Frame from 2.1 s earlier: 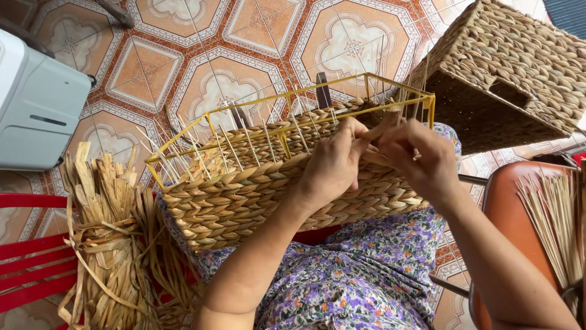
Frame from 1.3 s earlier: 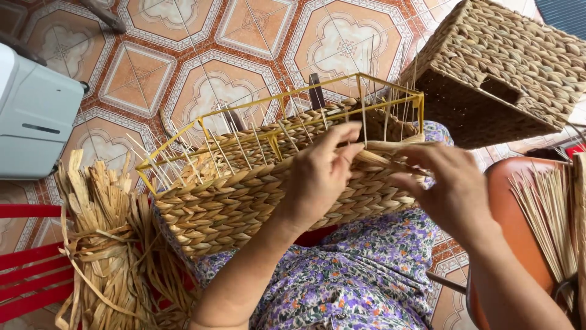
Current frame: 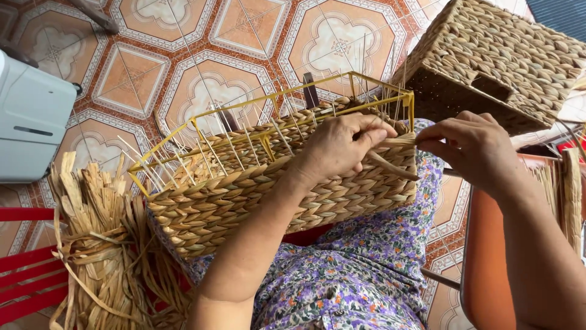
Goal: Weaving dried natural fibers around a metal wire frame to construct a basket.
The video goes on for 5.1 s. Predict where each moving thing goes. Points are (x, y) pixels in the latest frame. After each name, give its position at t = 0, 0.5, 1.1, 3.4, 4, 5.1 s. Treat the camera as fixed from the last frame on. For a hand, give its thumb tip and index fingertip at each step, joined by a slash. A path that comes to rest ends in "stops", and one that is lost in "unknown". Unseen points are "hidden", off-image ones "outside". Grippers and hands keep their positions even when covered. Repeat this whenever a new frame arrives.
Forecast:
partly woven basket on yellow wire frame: (275, 172) (274, 173) (274, 174) hidden hidden (272, 186)
long dried fiber strand: hidden hidden hidden (143, 253) (100, 287) (243, 294)
left hand: (385, 136)/(393, 132) (384, 156)/(389, 120) (390, 126)/(388, 132) (158, 269)/(149, 263) (93, 306)/(105, 309) (183, 228)/(196, 234)
right hand: (422, 148)/(422, 138) (413, 172)/(410, 159) (394, 147)/(395, 139) unknown

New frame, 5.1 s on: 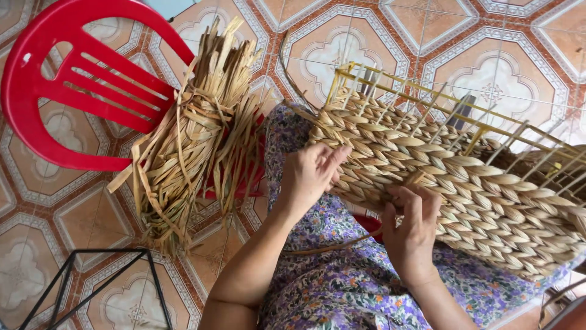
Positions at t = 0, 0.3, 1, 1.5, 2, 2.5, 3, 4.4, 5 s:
partly woven basket on yellow wire frame: (449, 174) (449, 174) (449, 174) (449, 174) (449, 174) (449, 174) (438, 169) (441, 165) (445, 169)
long dried fiber strand: (353, 242) (384, 254) (382, 210) (433, 238) (453, 249) (499, 265) outside outside outside
left hand: (342, 153)/(338, 164) (341, 152)/(342, 159) (398, 233)/(400, 232) (415, 192)/(424, 183) (459, 218)/(472, 205) (497, 257)/(501, 250) (582, 225)/outside outside outside
right hand: (389, 206)/(397, 189) (440, 227)/(461, 201) (403, 226)/(405, 213) (456, 235)/(457, 221) (450, 230)/(454, 221) (512, 266)/(522, 251) unknown

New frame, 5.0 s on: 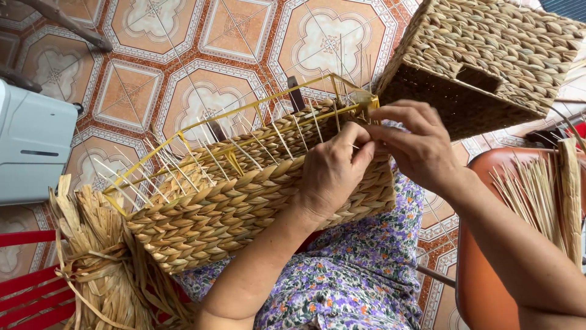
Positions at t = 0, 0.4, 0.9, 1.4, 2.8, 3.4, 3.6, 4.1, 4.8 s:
partly woven basket on yellow wire frame: (256, 185) (258, 186) (258, 186) (255, 188) (249, 179) (285, 292) (276, 249) (274, 246) (254, 269)
long dried fiber strand: (366, 110) (333, 116) (384, 114) (426, 120) (354, 117) outside (249, 276) (274, 289) (257, 302)
left hand: (374, 145)/(364, 141) (374, 131)/(372, 130) (352, 131)/(358, 122) (363, 142)/(376, 130) (282, 102)/(267, 100) outside (171, 300)/(159, 304) (200, 296)/(182, 292) (190, 303)/(176, 307)
right hand: (380, 142)/(368, 128) (385, 116)/(371, 106) (417, 118)/(400, 102) (475, 115)/(477, 107) (401, 134)/(396, 114) (416, 247)/(418, 213) (394, 245)/(399, 222) (390, 252)/(404, 229) outside

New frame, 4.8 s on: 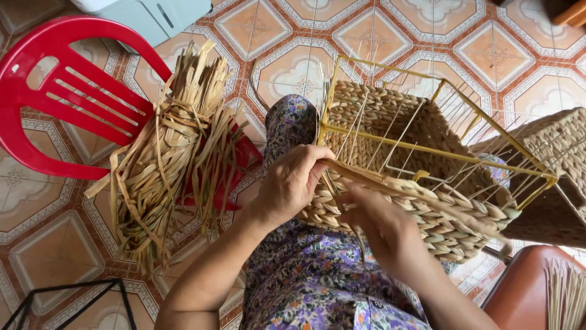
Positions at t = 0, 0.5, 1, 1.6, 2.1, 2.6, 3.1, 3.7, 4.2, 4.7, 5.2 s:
long dried fiber strand: (403, 192) (391, 203) (367, 185) (349, 203) (358, 206) (387, 190) (388, 189) (371, 200) (401, 183) (411, 188) (393, 188)
left hand: (329, 165)/(327, 158) (328, 167)/(326, 162) (344, 176)/(347, 165) (324, 163)/(325, 158) (339, 170)/(339, 161) (347, 172)/(353, 167) (347, 167)/(353, 164) (354, 164)/(351, 152) (362, 180)/(357, 172) (373, 174)/(373, 171) (364, 173)/(371, 165)
right hand: (359, 227)/(348, 191) (368, 194)/(364, 191) (380, 200)/(384, 188) (380, 230)/(367, 229) (355, 184)/(358, 166) (411, 201)/(422, 197) (421, 203)/(425, 196) (395, 227)/(400, 210) (389, 204)/(380, 185) (378, 222)/(384, 210) (409, 208)/(415, 201)

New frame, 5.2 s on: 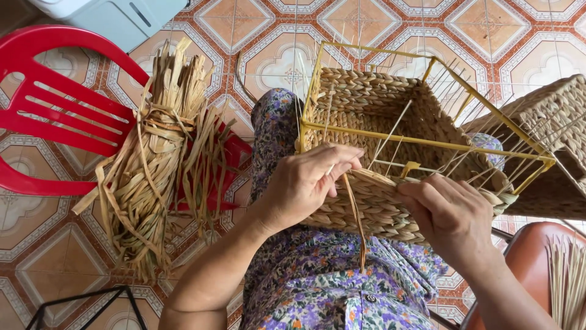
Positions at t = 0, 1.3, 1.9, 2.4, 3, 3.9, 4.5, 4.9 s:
partly woven basket on yellow wire frame: (405, 151) (375, 147) (379, 139) (377, 145) (378, 143) (386, 139) (387, 148) (396, 153)
long dried fiber strand: (380, 179) (380, 175) (391, 173) (390, 175) (391, 171) hidden hidden hidden
long dried fiber strand: hidden (56, 201) (56, 201) (56, 201) (56, 201) (75, 174) (12, 132) (296, 195)
left hand: (348, 166)/(354, 157) (365, 173)/(369, 168) (356, 173)/(355, 147) (448, 212)/(444, 213) (417, 246)/(423, 237) (74, 171)/(72, 165) (30, 148)/(36, 151) (250, 221)/(261, 214)
right hand: (399, 198)/(404, 190) (395, 183)/(400, 177) (408, 184)/(414, 184) (404, 182)/(410, 180) (408, 181)/(413, 183) (447, 184)/(445, 184) (454, 195)/(454, 189) (356, 251)/(365, 188)

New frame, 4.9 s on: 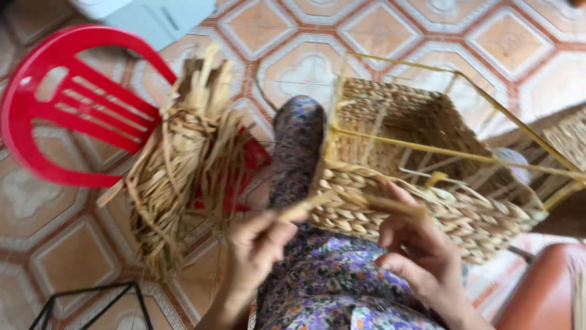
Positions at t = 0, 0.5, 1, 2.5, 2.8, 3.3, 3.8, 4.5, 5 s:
long dried fiber strand: (353, 198) (552, 283) (497, 213) (517, 237) (568, 223) (501, 266) (499, 262) (498, 222) (527, 250)
left hand: (283, 222)/(293, 215) (392, 244)/(396, 229) (403, 197)/(404, 188) (418, 206)/(419, 204) (417, 197)/(420, 192) (417, 198)/(413, 195) (404, 195)/(406, 187) (429, 216)/(435, 196) (414, 214)/(424, 207)
right hand: (389, 261)/(401, 199) (585, 279)/(567, 262) (461, 237)/(467, 219) (475, 239)/(477, 213) (442, 231)/(448, 209) (438, 238)/(438, 224) (466, 231)/(474, 223) (500, 230)/(497, 216) (547, 237)/(536, 227)

